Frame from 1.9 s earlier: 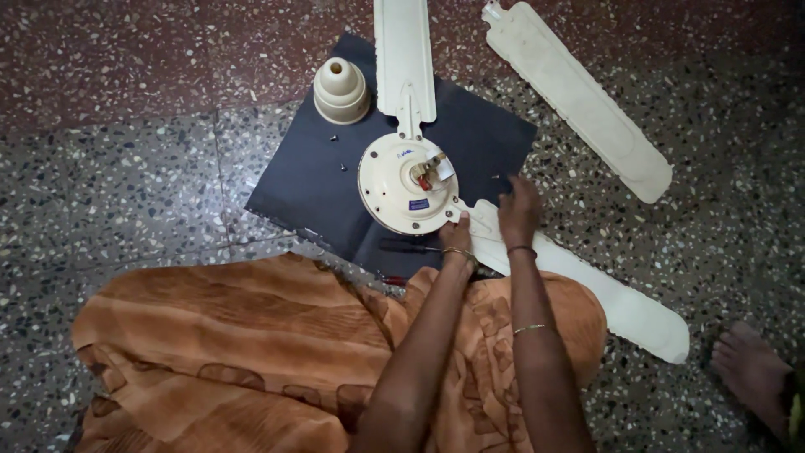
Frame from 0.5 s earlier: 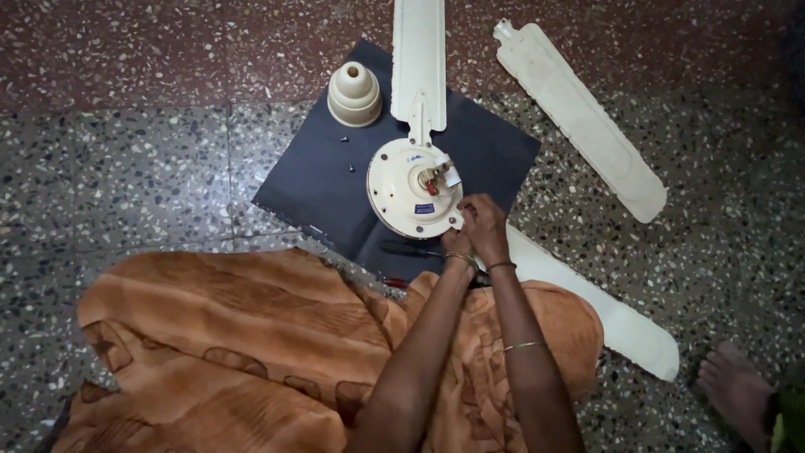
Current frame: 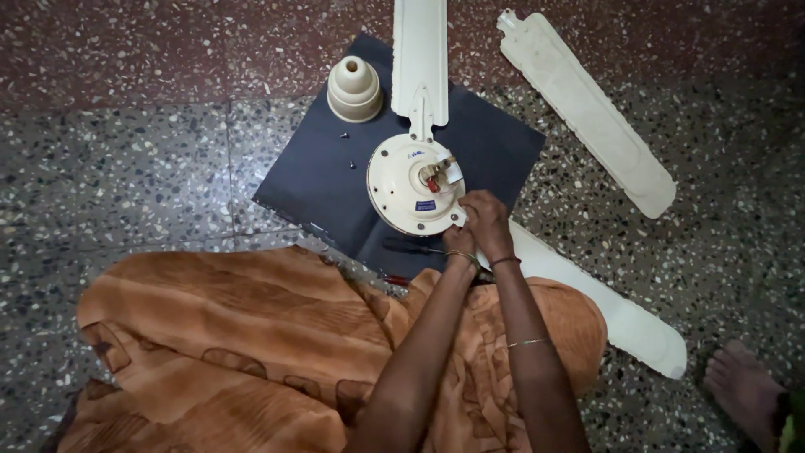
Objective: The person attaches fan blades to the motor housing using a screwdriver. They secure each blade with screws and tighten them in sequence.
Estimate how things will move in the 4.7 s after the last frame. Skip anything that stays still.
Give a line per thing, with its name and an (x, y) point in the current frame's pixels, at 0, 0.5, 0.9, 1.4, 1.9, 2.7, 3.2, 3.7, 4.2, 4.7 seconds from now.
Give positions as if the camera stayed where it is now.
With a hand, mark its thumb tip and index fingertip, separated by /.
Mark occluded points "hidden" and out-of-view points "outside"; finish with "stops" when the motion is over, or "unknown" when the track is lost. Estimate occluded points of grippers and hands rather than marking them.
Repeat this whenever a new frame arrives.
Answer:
left hand: (471, 217)/(467, 207) (469, 218)/(465, 209) (469, 218)/(469, 211) (469, 215)/(467, 210) (468, 217)/(466, 213) (470, 230)/(472, 234) (372, 181)/(358, 189) (374, 181)/(376, 189) (375, 182)/(375, 189) (462, 222)/(462, 209)
right hand: (467, 206)/(463, 200) (462, 204)/(467, 201) (467, 206)/(467, 198) (493, 201)/(496, 197) (498, 233)/(506, 216) (501, 263)/(513, 232) stops

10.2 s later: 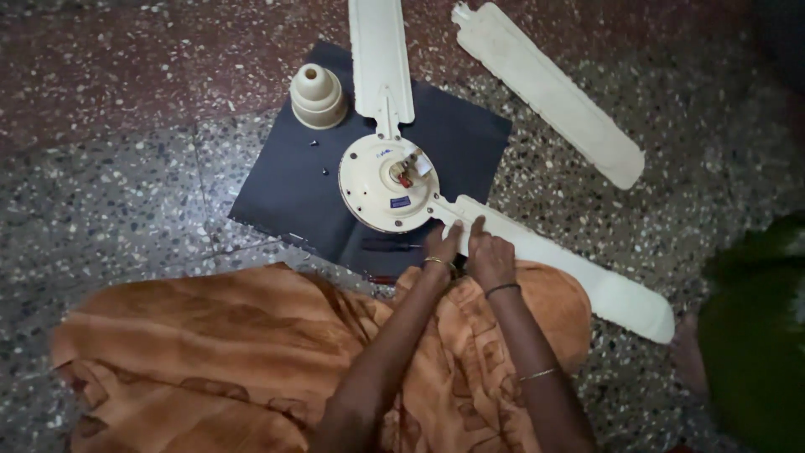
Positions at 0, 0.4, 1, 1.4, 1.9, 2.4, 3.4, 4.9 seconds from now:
right hand: (477, 244)/(485, 217) (474, 259)/(481, 221) (506, 228)/(493, 223) (470, 222)/(467, 216) (449, 206)/(443, 200) stops

